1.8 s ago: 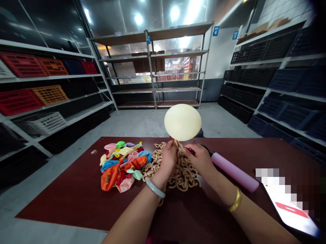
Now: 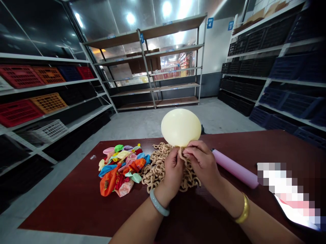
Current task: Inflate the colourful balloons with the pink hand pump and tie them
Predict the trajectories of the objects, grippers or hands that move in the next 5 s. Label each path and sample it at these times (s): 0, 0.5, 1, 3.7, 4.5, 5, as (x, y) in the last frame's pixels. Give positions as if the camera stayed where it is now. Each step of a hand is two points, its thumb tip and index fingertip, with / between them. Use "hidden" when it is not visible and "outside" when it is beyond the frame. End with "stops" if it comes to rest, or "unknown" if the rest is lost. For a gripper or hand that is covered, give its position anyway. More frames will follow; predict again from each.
orange Hello Kitty balloon: (135, 165) (135, 165) (135, 165) (135, 165) (163, 137) (182, 136)
left hand: (183, 152)/(187, 155) (184, 154)/(186, 160) (186, 156)/(189, 159) (167, 148)/(173, 148) (161, 147)/(152, 139) (179, 149)/(181, 153)

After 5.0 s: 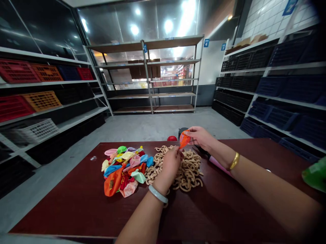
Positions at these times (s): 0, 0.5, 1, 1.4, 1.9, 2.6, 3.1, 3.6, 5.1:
orange Hello Kitty balloon: (184, 140) (170, 144) (154, 147) (159, 145) (167, 147) (163, 146) (163, 146) (169, 148) (163, 149)
pink hand pump: (218, 163) (227, 168) (200, 158) (201, 156) (205, 156) (205, 156) (206, 156) (207, 156) (202, 160)
left hand: (183, 151)/(185, 154) (172, 144)/(173, 144) (158, 141)/(160, 142) (165, 141)/(167, 142) (174, 143)/(175, 145) (167, 142)/(172, 139) (172, 143)/(174, 143) (179, 146)/(182, 145) (172, 144)/(176, 144)
right hand: (183, 133)/(186, 133) (210, 160)/(211, 152) (191, 158)/(192, 145) (189, 159)/(192, 147) (193, 160)/(194, 148) (193, 161)/(194, 148) (194, 160)/(195, 149) (194, 160)/(196, 149) (190, 165)/(190, 152)

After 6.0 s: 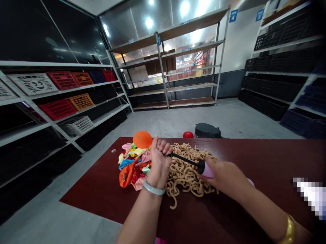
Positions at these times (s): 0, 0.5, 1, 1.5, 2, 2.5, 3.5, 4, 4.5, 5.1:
orange Hello Kitty balloon: (143, 140) (161, 143) (127, 139) (156, 144) (150, 142) (134, 140) (124, 140) (154, 146) (132, 138) (151, 144)
pink hand pump: (210, 170) (203, 172) (208, 167) (205, 170) (204, 170) (209, 167) (210, 166) (209, 170) stops
left hand: (157, 136)/(159, 148) (179, 142)/(181, 157) (148, 134)/(150, 147) (177, 142)/(179, 158) (171, 140)/(173, 156) (157, 137)/(159, 151) (149, 138)/(151, 148) (181, 144)/(183, 159) (161, 136)/(161, 151) (177, 143)/(180, 158)
right hand: (203, 174)/(205, 162) (197, 176)/(200, 166) (202, 171)/(203, 158) (199, 174)/(201, 163) (197, 174)/(200, 164) (204, 171)/(204, 157) (204, 170)/(205, 156) (202, 173)/(203, 163) stops

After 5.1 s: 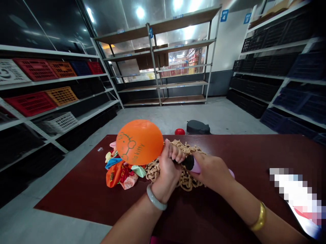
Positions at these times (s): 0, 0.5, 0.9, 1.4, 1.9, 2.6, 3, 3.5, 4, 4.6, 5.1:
orange Hello Kitty balloon: (140, 142) (137, 141) (110, 140) (143, 143) (132, 141) (135, 142) (141, 141) (118, 138) (143, 139) (114, 134) (142, 142)
pink hand pump: (197, 165) (195, 165) (200, 160) (196, 166) (198, 161) (199, 163) (197, 163) (205, 156) (200, 164) (201, 157) (199, 164)
left hand: (167, 140)/(170, 155) (167, 139)/(168, 154) (140, 133)/(143, 146) (171, 142)/(174, 156) (163, 137)/(163, 150) (167, 140)/(169, 153) (173, 140)/(174, 154) (148, 133)/(146, 145) (176, 141)/(177, 156) (147, 130)/(147, 143) (173, 140)/(174, 153)
right hand: (192, 169)/(193, 158) (188, 169)/(191, 158) (195, 164)/(196, 150) (191, 170)/(192, 159) (192, 165)/(194, 154) (194, 167)/(195, 156) (190, 168)/(194, 157) (198, 162)/(201, 148) (193, 168)/(196, 155) (196, 162)/(199, 149) (195, 167)/(194, 156)

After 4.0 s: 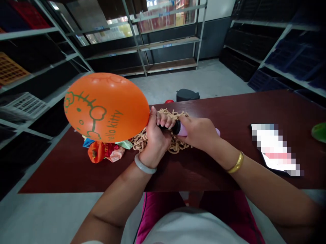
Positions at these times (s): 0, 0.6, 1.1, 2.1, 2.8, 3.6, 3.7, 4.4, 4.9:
orange Hello Kitty balloon: (106, 108) (61, 105) (111, 112) (90, 115) (68, 105) (102, 118) (105, 115) (68, 116) (100, 112)
pink hand pump: (184, 129) (186, 121) (183, 129) (185, 126) (184, 123) (183, 129) (182, 128) (187, 124) (182, 129)
left hand: (154, 107)/(158, 124) (116, 97)/(120, 113) (151, 106)/(155, 121) (138, 104)/(142, 119) (122, 99)/(126, 115) (155, 107)/(158, 122) (153, 106)/(157, 121) (128, 101)/(134, 118) (150, 105)/(155, 121)
right hand: (178, 134)/(180, 120) (181, 128)/(184, 114) (180, 133)/(179, 122) (181, 131)/(180, 118) (179, 130)/(180, 117) (179, 134)/(178, 123) (178, 133)/(178, 123) (183, 129)/(183, 116) (176, 133)/(178, 124)

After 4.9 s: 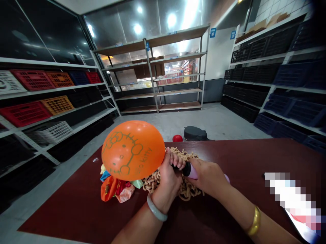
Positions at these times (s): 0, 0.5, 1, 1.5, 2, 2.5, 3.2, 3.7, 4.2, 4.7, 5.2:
orange Hello Kitty balloon: (133, 150) (93, 151) (134, 150) (121, 146) (113, 151) (130, 154) (104, 151) (133, 151) (101, 149) (129, 149) (132, 148)
pink hand pump: (195, 171) (199, 166) (195, 171) (195, 168) (198, 168) (194, 172) (197, 167) (194, 170) (196, 167) (196, 170) (192, 172)
left hand: (169, 148)/(171, 162) (139, 141)/(140, 154) (171, 148)/(172, 162) (155, 142)/(155, 154) (153, 144)/(153, 156) (171, 149)/(173, 163) (145, 142)/(145, 155) (171, 148)/(173, 161) (140, 143)/(142, 154) (165, 148)/(166, 160) (167, 148)/(169, 160)
right hand: (188, 175)/(190, 165) (194, 171)/(194, 157) (191, 175)/(190, 162) (190, 172)/(191, 159) (194, 173)/(193, 158) (189, 175)/(190, 165) (192, 172)/(192, 158) (190, 175)/(189, 164) (191, 172)/(191, 158) (191, 175)/(190, 162) (187, 177)/(181, 159)

